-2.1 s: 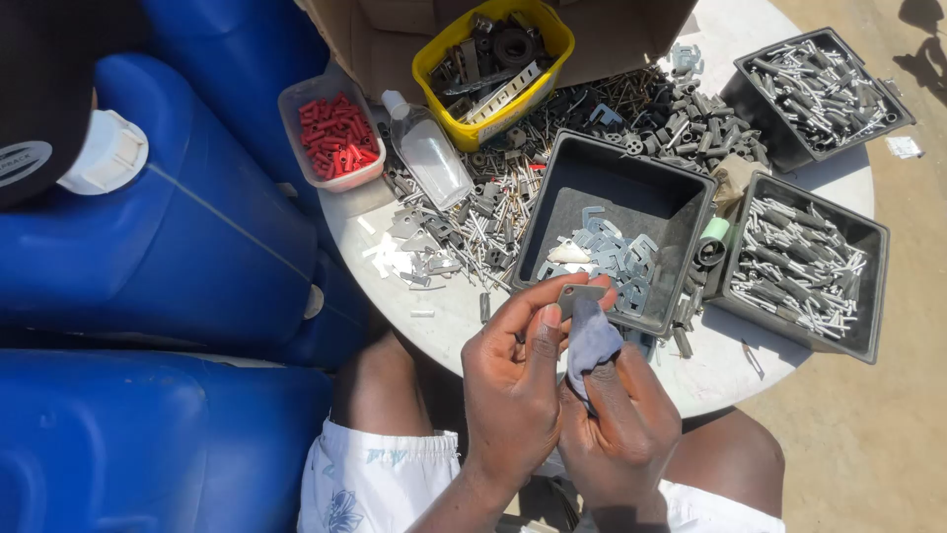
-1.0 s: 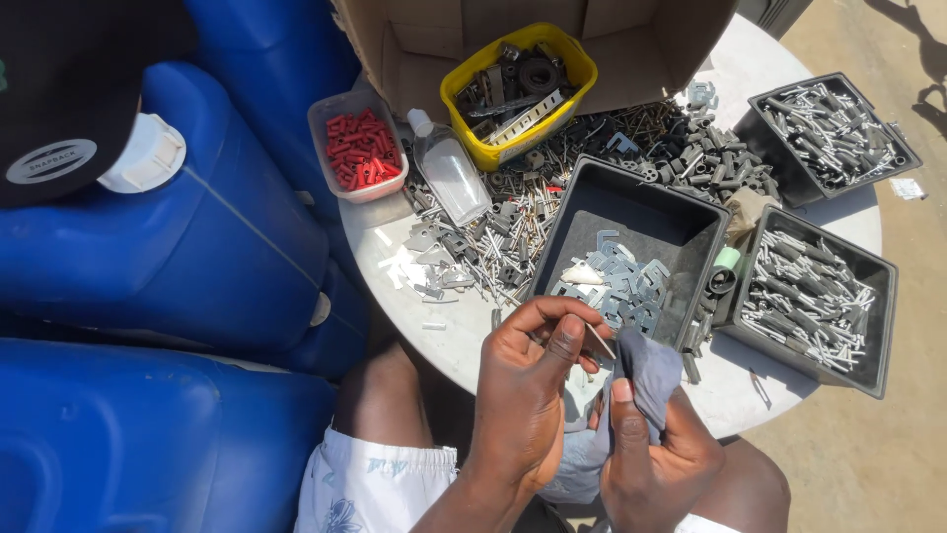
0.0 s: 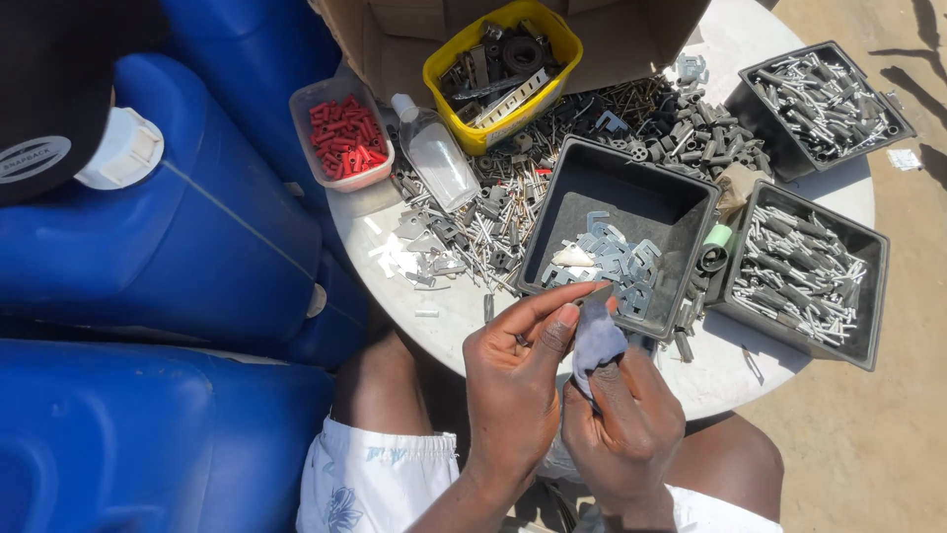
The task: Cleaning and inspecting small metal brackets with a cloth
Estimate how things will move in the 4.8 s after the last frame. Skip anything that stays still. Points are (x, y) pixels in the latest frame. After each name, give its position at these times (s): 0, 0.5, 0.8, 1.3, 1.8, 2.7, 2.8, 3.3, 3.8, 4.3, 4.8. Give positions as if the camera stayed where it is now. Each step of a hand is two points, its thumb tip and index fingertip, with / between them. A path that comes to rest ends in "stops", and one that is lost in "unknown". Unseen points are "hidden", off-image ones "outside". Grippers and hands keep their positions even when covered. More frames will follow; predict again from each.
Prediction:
blue-grey cloth: (598, 341) (593, 342) (617, 326) (577, 348) (585, 349) (616, 347) (590, 353) (613, 342) (740, 346) (746, 339) (727, 337)
flat triangular metal bracket: (596, 299) (593, 305) (591, 313) (583, 296) (581, 298) (613, 309) (602, 303) (604, 306) (572, 256) stops
left hand: (579, 309)/(594, 287) (570, 307)/(603, 288) (587, 312)/(598, 294) (564, 295)/(584, 279) (559, 296)/(576, 285) (595, 317)/(613, 286) (584, 311)/(602, 281) (596, 317)/(601, 290) (555, 271)/(560, 250) (495, 250)/(493, 239) (435, 263)/(441, 264)
right hand: (594, 367)/(588, 388) (599, 364)/(585, 383) (616, 353)/(600, 361) (578, 367)/(582, 403) (593, 367)/(594, 400) (599, 363)/(590, 360) (586, 368)/(590, 404) (621, 358)/(610, 380) (726, 350)/(711, 385) (721, 346)/(732, 318) (707, 345)/(709, 400)

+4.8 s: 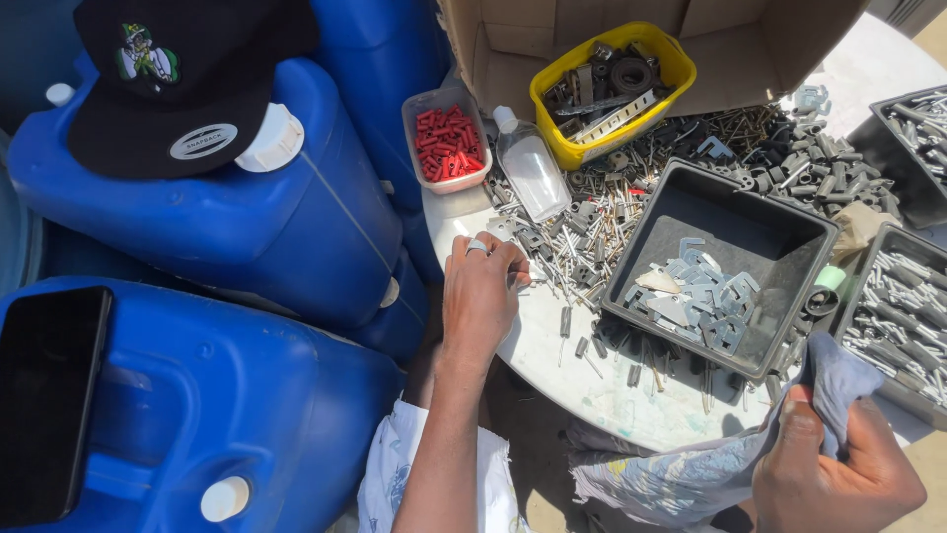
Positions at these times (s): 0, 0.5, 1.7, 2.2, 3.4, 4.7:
blue-grey cloth: (832, 388) (798, 391) (712, 374) (755, 396) (812, 390) (733, 373)
narrow notched metal bracket: hidden (564, 263) (719, 326) (715, 337) (729, 373) (709, 358)
left hand: (515, 271)/(521, 272) (569, 258)/(570, 249) (692, 346)/(714, 322) (694, 349)/(711, 323) (706, 352)/(728, 350) (701, 350)/(715, 346)
right hand: (806, 393)/(804, 452) (773, 394)/(790, 471) (695, 389)/(691, 365) (731, 403)/(720, 422) (756, 378)/(766, 380) (718, 388)/(710, 372)

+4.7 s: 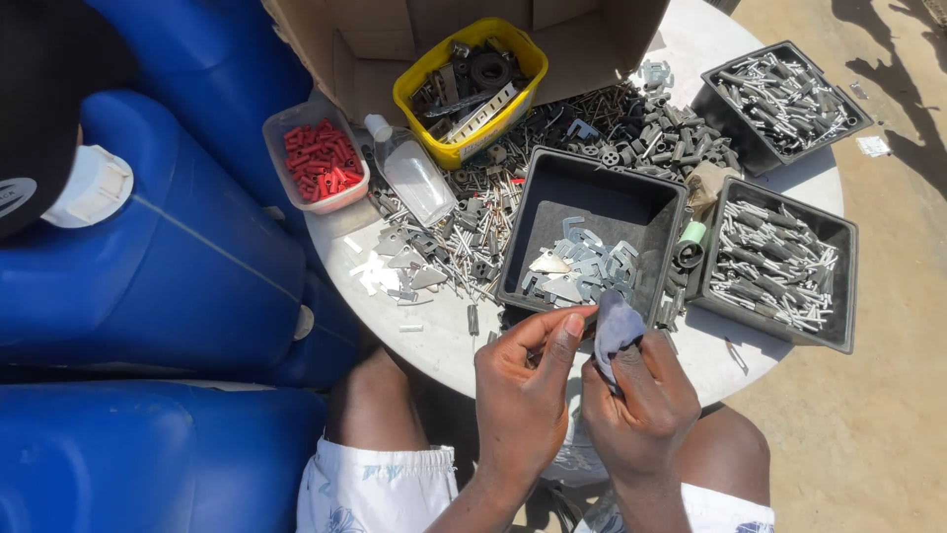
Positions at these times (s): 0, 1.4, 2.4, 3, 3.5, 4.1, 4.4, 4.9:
blue-grey cloth: (617, 332) (592, 342) (622, 358) (656, 346) (626, 351) (653, 340) (650, 361) (685, 391)
narrow notched metal bracket: (589, 324) (591, 303) (595, 313) (604, 325) (591, 318) (609, 330) (607, 335) (612, 324)
left hand: (578, 318)/(595, 311) (568, 314)/(579, 302) (571, 318)/(580, 305) (585, 319)/(599, 314) (580, 311)/(585, 319) (591, 323)/(596, 334) (592, 324)/(589, 328) (526, 290)/(549, 245)
right hand: (607, 348)/(597, 336) (568, 348)/(573, 355) (607, 364)/(605, 387) (623, 337)/(632, 371) (606, 352)/(604, 364) (623, 346)/(622, 361) (635, 338)/(632, 326) (697, 334)/(687, 318)

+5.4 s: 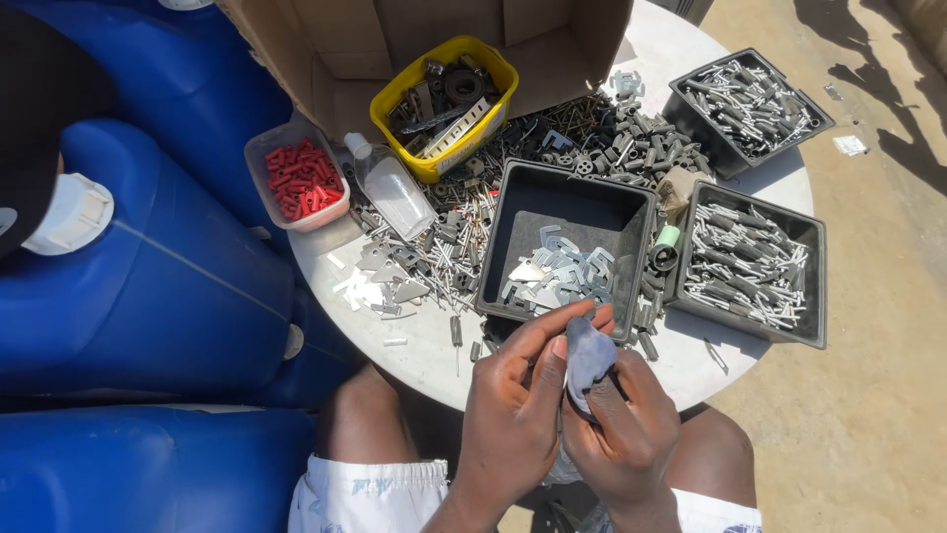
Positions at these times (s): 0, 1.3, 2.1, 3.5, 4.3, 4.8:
blue-grey cloth: (589, 357) (628, 363) (606, 357) (665, 357) (656, 404) (654, 404)
narrow notched metal bracket: (584, 317) (576, 361) (576, 327) (512, 306) hidden hidden
left hand: (566, 337)/(595, 305) (558, 354)/(568, 337) (563, 338)/(570, 328) (518, 305)/(521, 303) (412, 285)/(401, 264) (414, 293)/(406, 274)
right hand: (570, 366)/(572, 358) (596, 361)/(602, 359) (587, 355)/(580, 365) (640, 355)/(638, 342) (666, 334)/(673, 328) (656, 333)/(660, 325)

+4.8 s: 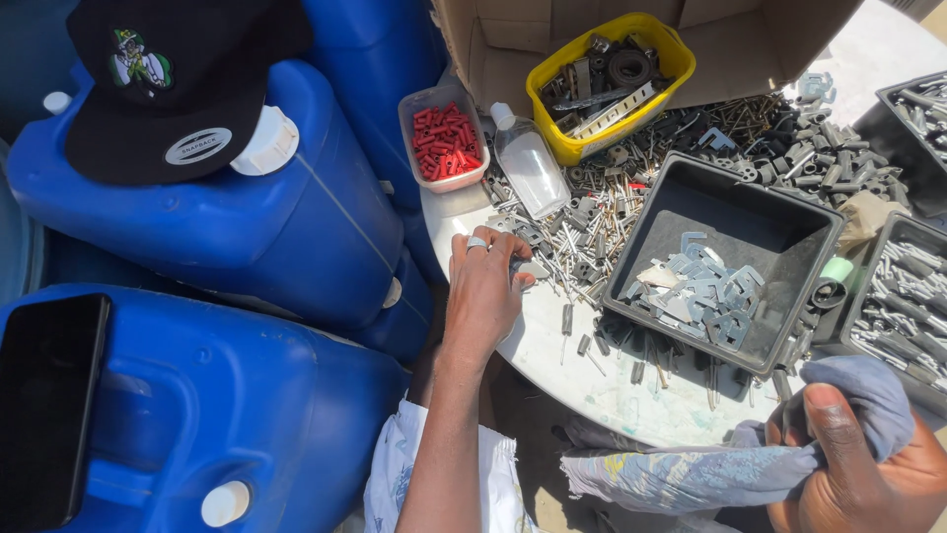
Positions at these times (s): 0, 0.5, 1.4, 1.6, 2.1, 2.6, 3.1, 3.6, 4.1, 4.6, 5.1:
blue-grey cloth: (792, 456) (789, 448) (670, 370) (678, 365) (690, 369) (697, 359) (743, 412) (743, 408) (684, 384) (690, 368) (689, 359)
flat triangular metal bracket: (527, 269) (536, 240) (695, 317) (701, 317) (699, 325) (681, 331) (655, 324) (717, 361) (692, 340) (699, 330) (683, 332)
left hand: (528, 276)/(525, 256) (542, 243)/(545, 236) (673, 323)/(707, 309) (678, 329)/(719, 310) (671, 334)/(706, 316) (669, 335)/(696, 319) (640, 308)/(666, 314) (704, 338)/(735, 332) (670, 345)/(710, 313) (680, 360)/(708, 304) (675, 339)/(704, 305)
right hand: (816, 380)/(817, 371) (808, 391)/(806, 378) (669, 388)/(661, 412) (673, 389)/(672, 417) (695, 391)/(675, 399) (694, 385)/(684, 404) (716, 410)/(708, 417) (713, 388)/(726, 413) (683, 400)/(676, 422) (683, 396)/(683, 419) (686, 386)/(678, 404)

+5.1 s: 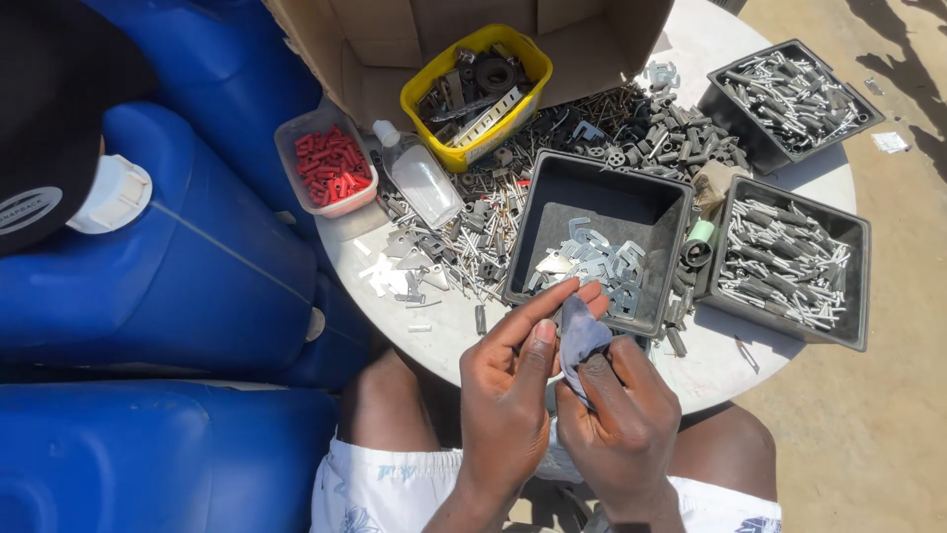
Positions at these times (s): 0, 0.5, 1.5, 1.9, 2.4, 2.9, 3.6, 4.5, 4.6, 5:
blue-grey cloth: (582, 338) (652, 364) (676, 354) (669, 357) (670, 359) (664, 356) (582, 358) (569, 362) (579, 374) (596, 347)
flat triangular metal bracket: (564, 314) (516, 295) hidden hidden hidden hidden hidden hidden hidden hidden
flat metal bracket with hole: hidden hidden hidden hidden (431, 268) (456, 250) (585, 310) (583, 320) (574, 319) (587, 310)
left hand: (555, 323)/(580, 286) (509, 287)/(513, 266) (529, 282)/(555, 244) (440, 286)/(433, 263) (444, 273)/(435, 264) (449, 246)/(451, 222) (568, 317)/(597, 291) (541, 328)/(587, 293) (546, 324)/(578, 287) (569, 332)/(592, 289)
right hand: (583, 363)/(578, 381) (650, 393)/(646, 414) (664, 378)/(657, 393) (660, 376)/(657, 406) (661, 379)/(673, 410) (653, 370)/(656, 355) (563, 377)/(566, 363) (578, 380)/(576, 407) (590, 390)/(586, 411) (599, 367)/(592, 392)

